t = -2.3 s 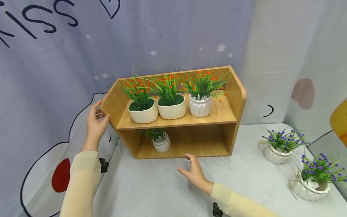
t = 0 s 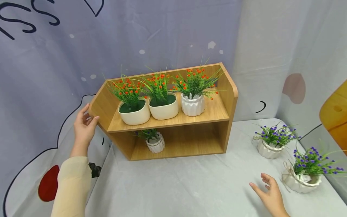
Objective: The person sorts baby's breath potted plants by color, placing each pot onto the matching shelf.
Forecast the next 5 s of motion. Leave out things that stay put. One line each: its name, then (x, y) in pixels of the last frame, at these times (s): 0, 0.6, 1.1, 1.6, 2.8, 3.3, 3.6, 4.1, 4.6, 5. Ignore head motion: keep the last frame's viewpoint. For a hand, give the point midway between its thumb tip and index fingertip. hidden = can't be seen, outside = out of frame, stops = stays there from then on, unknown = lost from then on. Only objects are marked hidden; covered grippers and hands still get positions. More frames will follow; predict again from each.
white pot of purple baby's breath: (304, 174) (304, 174) (304, 174) (304, 174) (303, 174) (302, 175) (296, 175) (282, 173) (269, 172) (254, 170)
right hand: (253, 176) (282, 184) (298, 187) (304, 179) (301, 177) (304, 178) (299, 176) (285, 175) (272, 174) (258, 172)

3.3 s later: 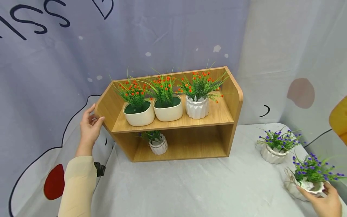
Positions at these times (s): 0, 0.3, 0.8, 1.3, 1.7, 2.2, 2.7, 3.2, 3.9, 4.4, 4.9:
white pot of purple baby's breath: (307, 180) (301, 180) (286, 177) (273, 176) (259, 174) (240, 171) (224, 168) (213, 157) (209, 149) stops
right hand: (309, 184) (304, 182) (289, 180) (276, 179) (262, 176) (242, 174) (226, 170) (214, 160) (209, 151) stops

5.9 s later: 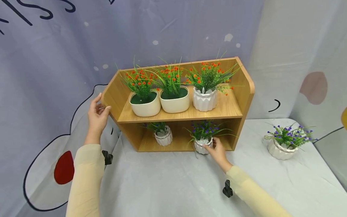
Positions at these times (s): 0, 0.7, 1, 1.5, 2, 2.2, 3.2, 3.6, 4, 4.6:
white pot of purple baby's breath: (203, 140) (195, 136) (191, 136) (186, 134) (183, 133) stops
right hand: (206, 140) (196, 137) (193, 136) (189, 135) (185, 133) (183, 133) (182, 133) (184, 135) (190, 137) (201, 146)

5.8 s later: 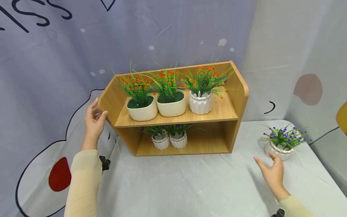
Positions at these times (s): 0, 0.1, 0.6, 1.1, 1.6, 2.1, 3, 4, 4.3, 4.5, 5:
white pot of purple baby's breath: (280, 145) (280, 145) (280, 145) (280, 145) (280, 145) (280, 145) (279, 146) (270, 155) (261, 159) (255, 160) (231, 162)
left hand: (101, 106) (101, 106) (102, 106) (102, 105) (102, 106) (103, 108) (105, 113) (105, 114) stops
right hand: (259, 155) (265, 155) (287, 152) (285, 148) (280, 146) (278, 145) (279, 147) (270, 156) (262, 158) (255, 160) (232, 161)

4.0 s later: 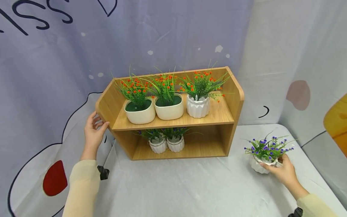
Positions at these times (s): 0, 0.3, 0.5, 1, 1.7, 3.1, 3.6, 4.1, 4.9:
white pot of purple baby's breath: (265, 157) (257, 161) (250, 162) (228, 164) (214, 155) (210, 144) (207, 141) (203, 139) (199, 138)
right hand: (265, 158) (257, 160) (251, 162) (229, 163) (214, 156) (209, 144) (205, 141) (202, 139) (200, 137)

